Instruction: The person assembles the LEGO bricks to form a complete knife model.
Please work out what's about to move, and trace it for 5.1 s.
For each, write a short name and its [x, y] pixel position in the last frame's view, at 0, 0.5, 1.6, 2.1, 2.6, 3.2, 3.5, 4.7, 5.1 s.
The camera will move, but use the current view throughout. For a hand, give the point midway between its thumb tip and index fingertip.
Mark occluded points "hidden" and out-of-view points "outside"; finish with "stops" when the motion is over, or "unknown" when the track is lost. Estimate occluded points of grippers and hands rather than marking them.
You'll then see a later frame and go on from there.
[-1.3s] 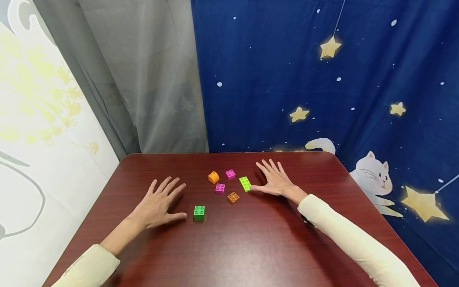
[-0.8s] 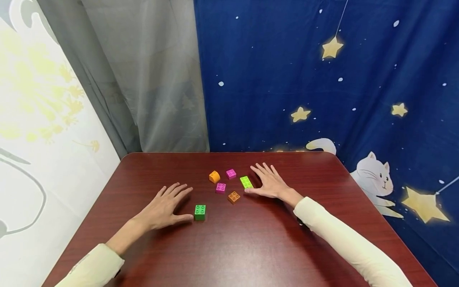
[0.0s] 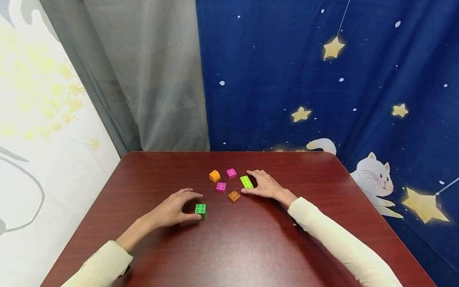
dark green square brick: [201, 210] [201, 209] [203, 200] [203, 199] [203, 199] [203, 200] [203, 200] [205, 202] [206, 203]
lime green long flat brick: [247, 183] [245, 182] [243, 181] [237, 181] [224, 184] [213, 191] [209, 192] [202, 194] [203, 195]
right hand: [241, 181] [242, 182] [239, 183] [233, 182] [221, 186] [209, 193] [206, 194] [198, 197] [199, 198]

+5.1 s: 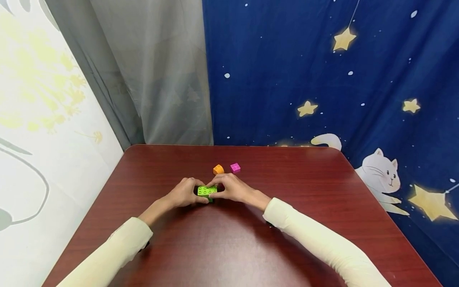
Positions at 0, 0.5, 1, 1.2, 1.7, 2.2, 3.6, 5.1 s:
brown square brick: hidden hidden hidden hidden hidden [239, 190] [218, 184] [208, 187]
right hand: [203, 193] [204, 195] [205, 193] [210, 191] [226, 190] [231, 194] [210, 187] [199, 190]

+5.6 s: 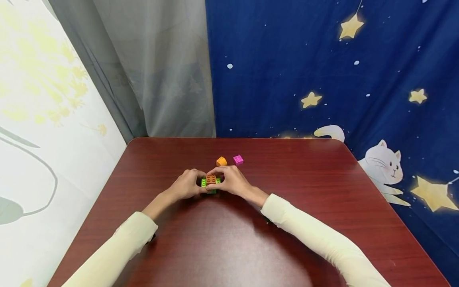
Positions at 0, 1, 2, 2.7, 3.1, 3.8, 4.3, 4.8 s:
magenta square brick: [229, 173] [229, 173] [227, 170] [219, 169] [218, 169] [211, 175] stops
right hand: [203, 182] [218, 172] [220, 171] [213, 170] [211, 170] [204, 176] stops

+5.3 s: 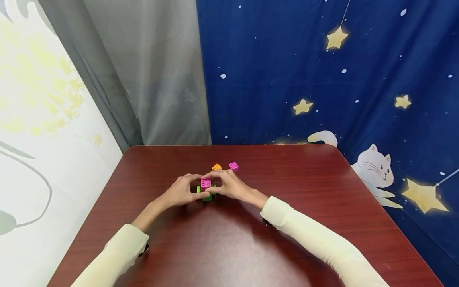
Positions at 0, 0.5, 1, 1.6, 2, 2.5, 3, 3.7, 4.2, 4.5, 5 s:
magenta square brick: [234, 167] [234, 167] [234, 167] [234, 167] [233, 166] [233, 170] [234, 175] [231, 172] [218, 173] [210, 176] [205, 179]
right hand: [200, 185] [203, 184] [210, 180] [225, 166] [227, 166] [227, 171] [228, 176] [224, 173] [212, 175] [203, 179] [199, 181]

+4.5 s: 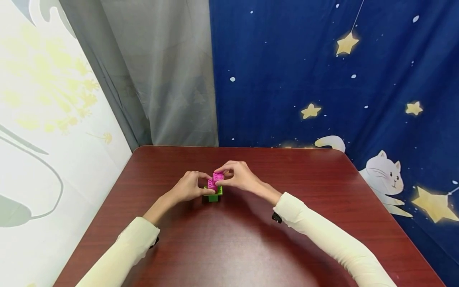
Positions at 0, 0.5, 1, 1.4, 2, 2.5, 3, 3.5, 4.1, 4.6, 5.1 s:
orange curved brick: [224, 170] [224, 170] [224, 170] [224, 170] [224, 170] [224, 170] [224, 170] [225, 171] [232, 180] [235, 184] [234, 183]
right hand: [211, 179] [207, 181] [206, 182] [207, 182] [210, 180] [224, 171] [222, 170] [219, 174] [226, 181] stops

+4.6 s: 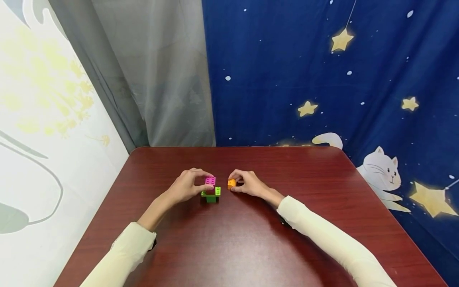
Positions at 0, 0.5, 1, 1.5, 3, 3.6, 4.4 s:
dark green square brick: [212, 199] [211, 199] [211, 200] [210, 200] [212, 200] [211, 201] [226, 199]
lime green long flat brick: [212, 192] [211, 192] [212, 193] [211, 193] [212, 193] [212, 194] [228, 192]
magenta square brick: [210, 181] [210, 181] [210, 181] [209, 182] hidden hidden [225, 180]
orange curved brick: [232, 183] [230, 183] [223, 173] [212, 175] [209, 179] [210, 181] [228, 172]
left hand: [209, 183] [209, 183] [209, 184] [207, 184] [207, 183] [206, 185] [218, 184]
right hand: [226, 185] [224, 184] [217, 174] [208, 176] [203, 179] [203, 181] [224, 176]

